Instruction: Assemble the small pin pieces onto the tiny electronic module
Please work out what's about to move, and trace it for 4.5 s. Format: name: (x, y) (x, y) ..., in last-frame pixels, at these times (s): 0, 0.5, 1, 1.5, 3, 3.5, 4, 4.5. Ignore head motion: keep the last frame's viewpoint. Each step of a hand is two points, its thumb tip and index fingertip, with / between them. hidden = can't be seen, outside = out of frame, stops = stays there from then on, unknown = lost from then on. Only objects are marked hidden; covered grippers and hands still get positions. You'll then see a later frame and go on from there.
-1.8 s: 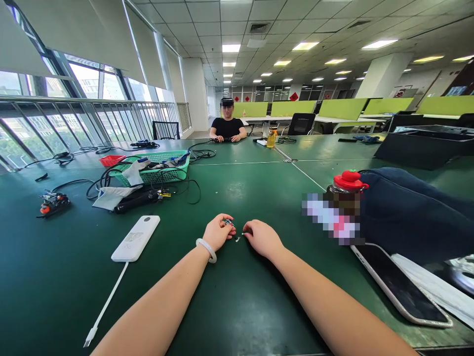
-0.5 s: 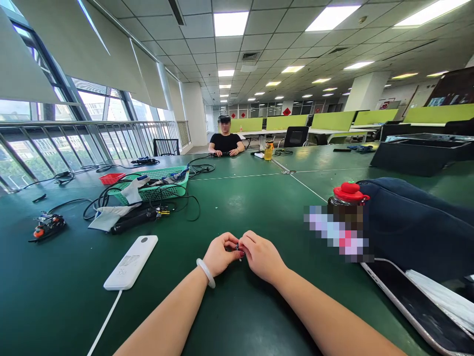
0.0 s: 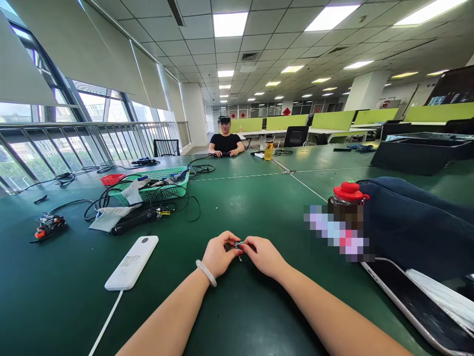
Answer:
left hand: (241, 251)/(240, 244) (237, 248)/(236, 241) (234, 247)/(232, 242) (234, 248)/(232, 243) (244, 258)/(239, 251) (245, 258)/(240, 251) (245, 256)/(241, 247) (235, 244)/(230, 241)
right hand: (242, 245)/(245, 254) (240, 250)/(243, 257) (241, 260)/(243, 260) (244, 255)/(244, 257) (243, 248)/(242, 252) (243, 248)/(243, 252) (244, 247)/(245, 246) (242, 255)/(240, 252)

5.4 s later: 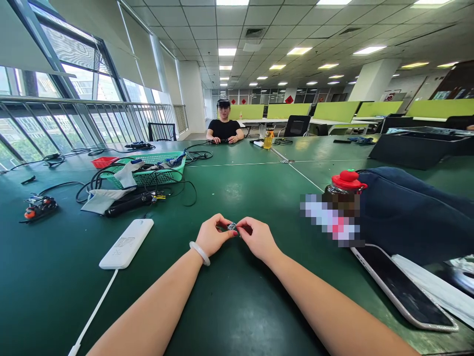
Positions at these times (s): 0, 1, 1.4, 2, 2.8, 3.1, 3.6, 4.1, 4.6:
left hand: (237, 232)/(230, 227) (233, 225)/(227, 224) (234, 226)/(228, 226) (238, 234)/(231, 228) (241, 240)/(235, 232) (240, 238)/(233, 231) (237, 232)/(237, 227) (179, 222)/(185, 218) (178, 219)/(181, 218)
right hand: (240, 228)/(237, 229) (244, 226)/(237, 213) (243, 244)/(244, 238) (244, 239)/(244, 240) (241, 231)/(240, 235) (240, 231)/(237, 227) (232, 237)/(236, 236) (239, 231)/(238, 233) (241, 231)/(239, 234)

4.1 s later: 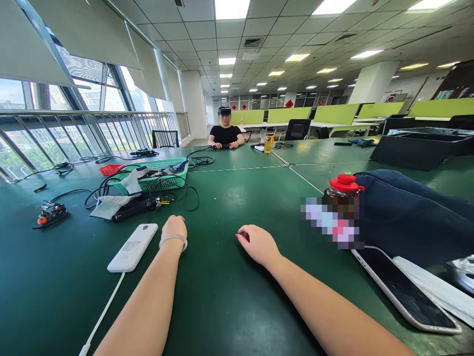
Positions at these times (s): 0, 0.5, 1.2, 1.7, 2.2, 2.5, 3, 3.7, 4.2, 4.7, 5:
tiny blue electronic module: hidden hidden hidden hidden (229, 229) (230, 229) (236, 231) (237, 233) (238, 233) (238, 235) (229, 231)
left hand: (182, 227)/(188, 222) (182, 224)/(184, 222) (242, 231)/(248, 230) (232, 225)/(235, 228) (231, 230)/(235, 228) (233, 232)/(236, 226) (239, 239)/(241, 228) (238, 239)/(243, 229) (239, 240)/(243, 230) (237, 242)/(244, 233) (229, 234)/(235, 234)
right hand: (240, 234)/(240, 237) (242, 235)/(241, 237) (235, 246)/(235, 242) (237, 245)/(239, 243) (240, 237)/(238, 238) (241, 234)/(240, 231) (241, 233)/(243, 226) (242, 235)/(241, 224) (242, 235)/(239, 223) (240, 239)/(237, 226) (245, 241)/(242, 240)

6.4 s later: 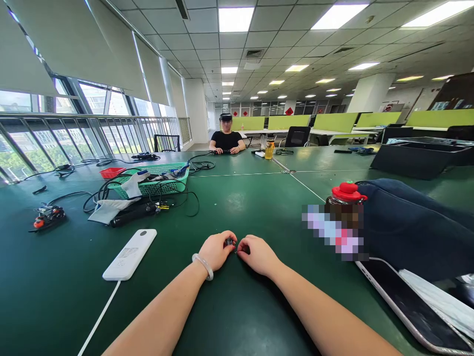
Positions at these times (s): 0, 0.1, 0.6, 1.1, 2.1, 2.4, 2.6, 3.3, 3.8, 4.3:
tiny blue electronic module: (230, 242) (229, 241) (231, 238) (233, 240) (236, 242) (233, 238) (227, 235) (224, 234) (227, 238) (230, 240)
left hand: (232, 246)/(236, 243) (232, 246)/(236, 243) (230, 241)/(237, 239) (241, 248)/(238, 240) (242, 252)/(240, 240) (235, 244)/(233, 236) (231, 239)/(226, 233) (229, 238)/(223, 233) (232, 243)/(226, 236) (232, 246)/(230, 239)
right hand: (241, 252)/(240, 254) (241, 252)/(240, 254) (243, 241)/(240, 246) (240, 241)/(236, 244) (239, 244)/(240, 246) (241, 245)/(244, 240) (240, 252)/(239, 249) (241, 253)/(237, 248) (243, 250)/(241, 248) (238, 250)/(239, 254)

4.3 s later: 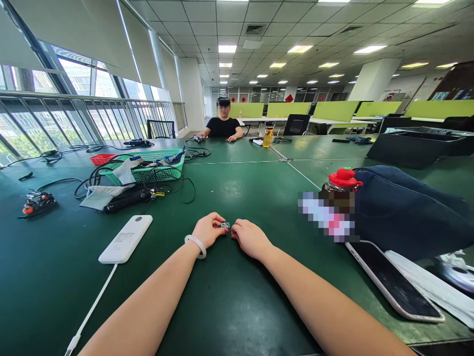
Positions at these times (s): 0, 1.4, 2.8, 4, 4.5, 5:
small metal pin piece: hidden hidden hidden (239, 234) (243, 234) (242, 225)
left hand: (228, 230)/(225, 224) (227, 225)/(220, 221) (228, 220)/(223, 217) (230, 222)/(225, 220) (235, 229)/(228, 224) (237, 235)/(230, 227)
right hand: (234, 235)/(235, 238) (226, 235)/(227, 237) (241, 223)/(235, 207) (243, 229)/(243, 233) (246, 234)/(245, 232) (248, 224)/(247, 227)

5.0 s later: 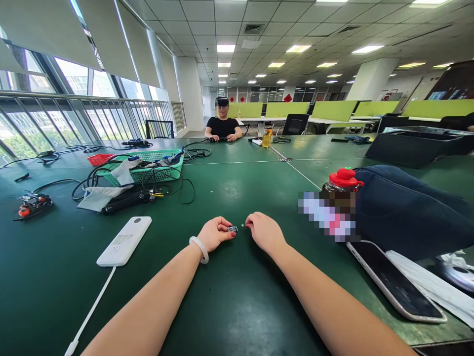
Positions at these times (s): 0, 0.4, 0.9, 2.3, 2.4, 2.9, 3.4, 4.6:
left hand: (238, 236)/(231, 228) (239, 239)/(232, 231) (236, 232)/(232, 226) (174, 214)/(177, 213) (174, 212)/(179, 210) (236, 223)/(244, 220) (224, 215)/(229, 217) (239, 233)/(241, 218)
right hand: (249, 224)/(247, 228) (239, 228)/(237, 233) (237, 230)/(236, 228) (239, 231)/(236, 234) (238, 232)/(235, 234) (234, 239)/(235, 236) (235, 239)/(234, 238) (237, 222)/(237, 227)

